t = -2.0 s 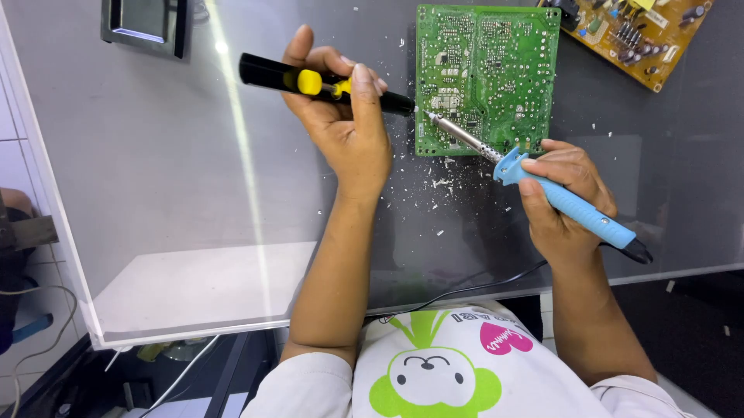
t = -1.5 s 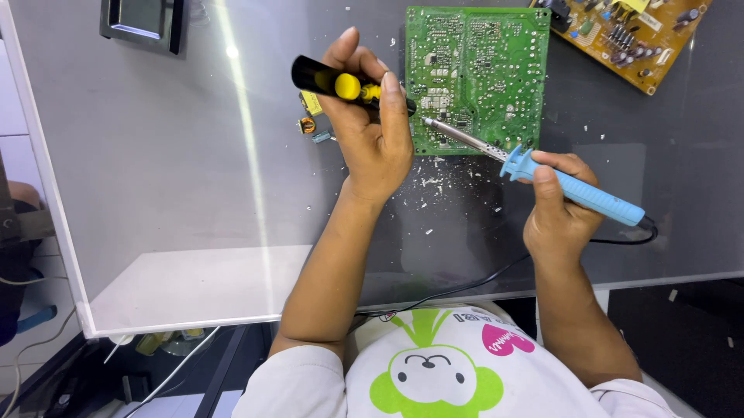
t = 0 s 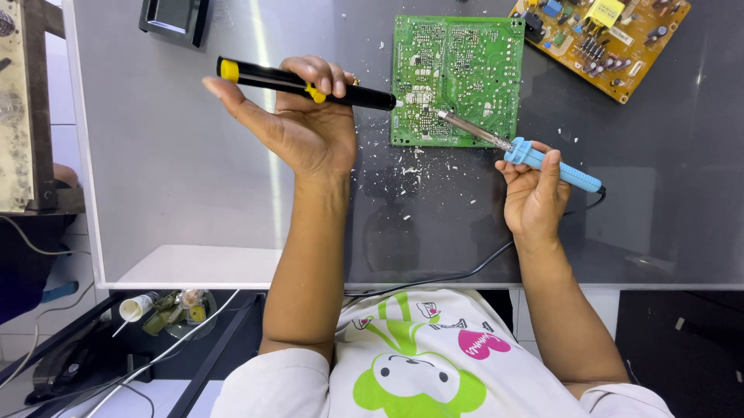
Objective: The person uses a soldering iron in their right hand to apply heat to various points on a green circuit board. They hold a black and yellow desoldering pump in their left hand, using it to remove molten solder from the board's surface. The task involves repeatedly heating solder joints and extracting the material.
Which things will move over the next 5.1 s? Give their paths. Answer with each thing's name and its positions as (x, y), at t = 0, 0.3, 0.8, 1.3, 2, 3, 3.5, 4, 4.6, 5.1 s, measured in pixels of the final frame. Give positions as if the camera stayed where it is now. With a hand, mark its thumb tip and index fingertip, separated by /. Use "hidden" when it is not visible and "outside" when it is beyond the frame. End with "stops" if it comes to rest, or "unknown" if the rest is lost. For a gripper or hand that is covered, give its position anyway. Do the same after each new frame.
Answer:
light blue soldering iron: (523, 152) (521, 153) (523, 153) (620, 106) (655, 34) (534, 112) (537, 112) (541, 98) (540, 93) (539, 99)
black and yellow desoldering pump: (307, 86) (303, 88) (310, 83) (306, 31) (295, 23) (334, 31) (334, 32) (335, 33) (337, 40) (347, 44)
left hand: (208, 91)/(313, 90) (265, 73)/(285, 47) (273, 73)/(292, 43) (321, 21)/outside (329, 22)/outside (364, 35)/outside (365, 35)/outside (365, 37)/outside (365, 38)/outside (376, 42)/outside
right hand: (556, 152)/(532, 146) (553, 155)/(531, 147) (557, 154)/(536, 148) (677, 102)/(636, 103) outside/(686, 23) (575, 88)/(543, 107) (576, 88)/(544, 108) (564, 76)/(549, 90) (557, 89)/(550, 83) (553, 97)/(547, 88)

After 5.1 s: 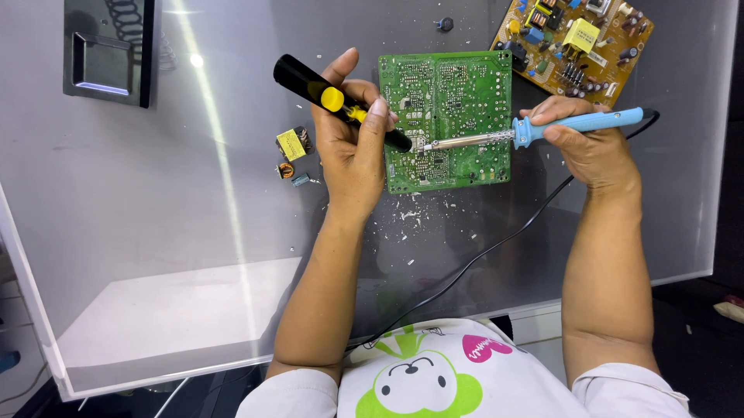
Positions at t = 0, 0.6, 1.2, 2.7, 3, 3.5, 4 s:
light blue soldering iron: (534, 131) (533, 135) (539, 133) (532, 147) (523, 160) (519, 161) (520, 177)
black and yellow desoldering pump: (344, 107) (349, 108) (376, 113) (261, 130) (292, 118) (314, 117) (316, 100)
left hand: (378, 103)/(350, 58) (383, 105)/(356, 60) (412, 115)/(391, 69) (230, 119)/(256, 96) (291, 109)/(294, 83) (347, 104)/(326, 79) (346, 92)/(320, 57)
right hand: (549, 130)/(541, 121) (544, 137)/(538, 128) (569, 126)/(554, 125) (566, 142)/(547, 141) (553, 151)/(533, 149) (546, 153)/(532, 157) (532, 174)/(523, 167)

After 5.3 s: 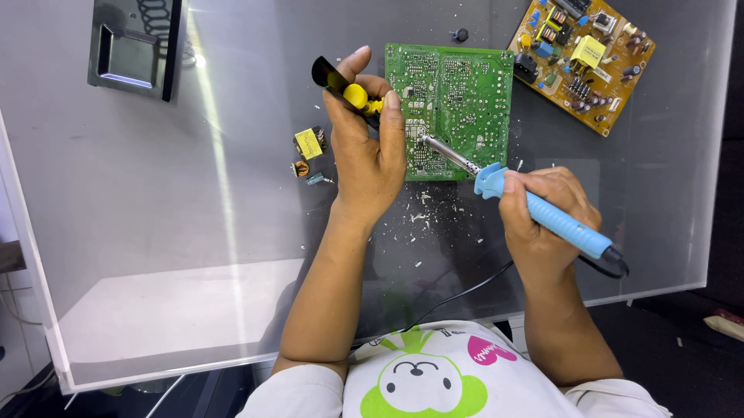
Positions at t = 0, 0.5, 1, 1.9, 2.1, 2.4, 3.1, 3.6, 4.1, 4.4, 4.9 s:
light blue soldering iron: (514, 195) (536, 168) (558, 169) (560, 120) (548, 96) (521, 100) (532, 155) (532, 152) (534, 152) (534, 151) (531, 166)
black and yellow desoldering pump: (358, 100) (343, 106) (378, 113) (288, 137) (283, 136) (294, 127) (339, 125) (341, 123) stops
left hand: (388, 99)/(361, 56) (370, 96)/(342, 62) (407, 108)/(390, 74) (219, 122)/(308, 148) (259, 121)/(268, 89) (265, 117)/(293, 93) (370, 105)/(353, 91) (376, 103)/(358, 86) stops
right hand: (512, 173)/(513, 181) (534, 146)/(528, 153) (587, 161)/(572, 161) (608, 120)/(577, 118) (596, 98)/(566, 92) (570, 94)/(537, 86) (566, 138)/(535, 144) (563, 134)/(533, 142) (562, 131)/(532, 140) (563, 132)/(534, 140) (514, 154)/(515, 152)

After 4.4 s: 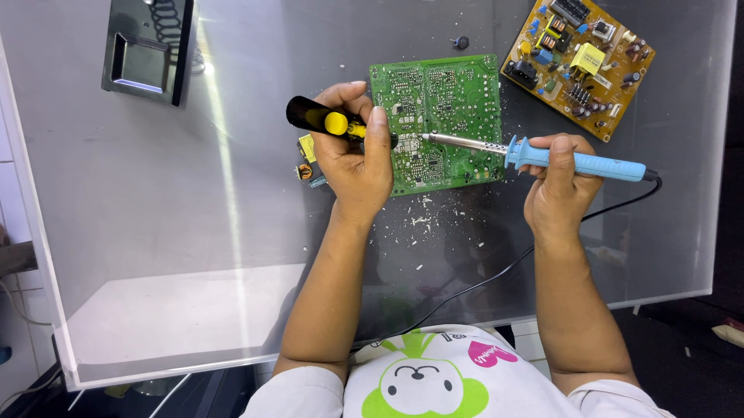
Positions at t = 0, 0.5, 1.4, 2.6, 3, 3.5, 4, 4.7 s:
light blue soldering iron: (534, 156) (529, 169) (518, 183) (571, 159) (530, 159) (525, 164) (524, 162) (517, 176)
black and yellow desoldering pump: (343, 125) (346, 124) (335, 118) (289, 114) (276, 83) (275, 130) (294, 128) (312, 131)
left hand: (379, 108)/(361, 91) (374, 109)/(363, 89) (360, 109)/(331, 80) (301, 104)/(255, 83) (289, 85)/(245, 45) (217, 123)/(291, 126) (264, 119)/(283, 94) (319, 119)/(320, 99)
right hand: (562, 136)/(534, 145) (512, 157)/(514, 156) (495, 191)/(496, 172) (607, 172)/(590, 155) (564, 151)/(534, 151) (554, 157)/(529, 150) (548, 155)/(525, 148) (525, 168)/(515, 164)

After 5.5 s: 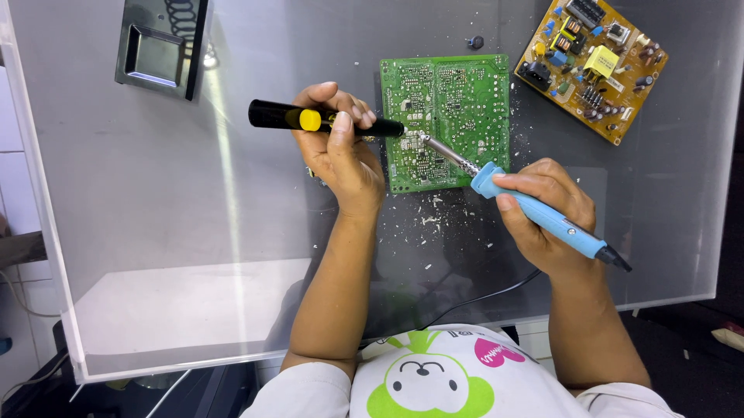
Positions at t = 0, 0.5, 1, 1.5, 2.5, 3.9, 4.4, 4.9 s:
light blue soldering iron: (515, 197) (528, 175) (561, 160) (564, 147) (529, 48) (551, 126) (564, 177) (561, 183)
black and yellow desoldering pump: (327, 121) (343, 118) (369, 110) (312, 133) (362, 156) (355, 144) (332, 109) (396, 112)
green circuit board: (446, 123) (446, 123) (446, 123) (446, 123) (441, 115) (441, 142) (450, 151) (450, 151)
left hand: (345, 112)/(328, 90) (366, 108)/(344, 86) (396, 108)/(373, 71) (261, 108)/(322, 143) (395, 134)/(394, 147) (391, 128)/(377, 148) (361, 110)/(329, 59) (424, 114)/(385, 58)
right hand: (501, 190)/(497, 180) (532, 167)/(521, 162) (601, 162)/(572, 153) (604, 151)/(575, 143) (562, 43)/(538, 42) (586, 129)/(562, 112) (605, 179)/(569, 170) (595, 186)/(567, 179)

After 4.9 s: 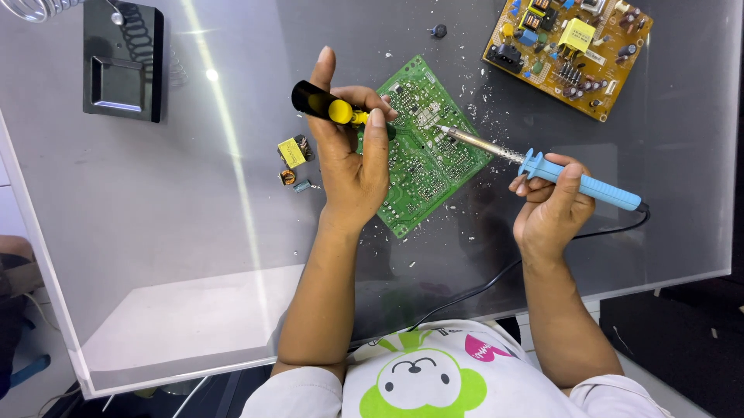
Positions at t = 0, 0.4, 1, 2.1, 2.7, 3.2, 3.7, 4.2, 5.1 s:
light blue soldering iron: (541, 167) (537, 167) (535, 168) (517, 193) (523, 187) (535, 188) (489, 199) (471, 163) (508, 104)
black and yellow desoldering pump: (344, 113) (348, 115) (345, 115) (364, 95) (381, 97) (397, 94) (200, 171) (140, 169) (293, 94)
green circuit board: (408, 146) (408, 146) (408, 146) (408, 146) (408, 146) (408, 146) (416, 155) (390, 121) (389, 117)
left hand: (374, 112)/(323, 60) (379, 115)/(324, 62) (378, 113)/(320, 62) (396, 89)/(334, 41) (414, 94)/(359, 42) (429, 99)/(397, 45) (111, 255)/(244, 180) (87, 172)/(159, 147) (294, 83)/(279, 55)
right hand: (574, 167)/(547, 162) (570, 168)/(544, 162) (562, 164)/(546, 162) (530, 197)/(527, 188) (549, 185)/(530, 181) (564, 190)/(543, 182) (529, 206)/(505, 196) (509, 172)/(486, 159) (547, 116)/(524, 102)

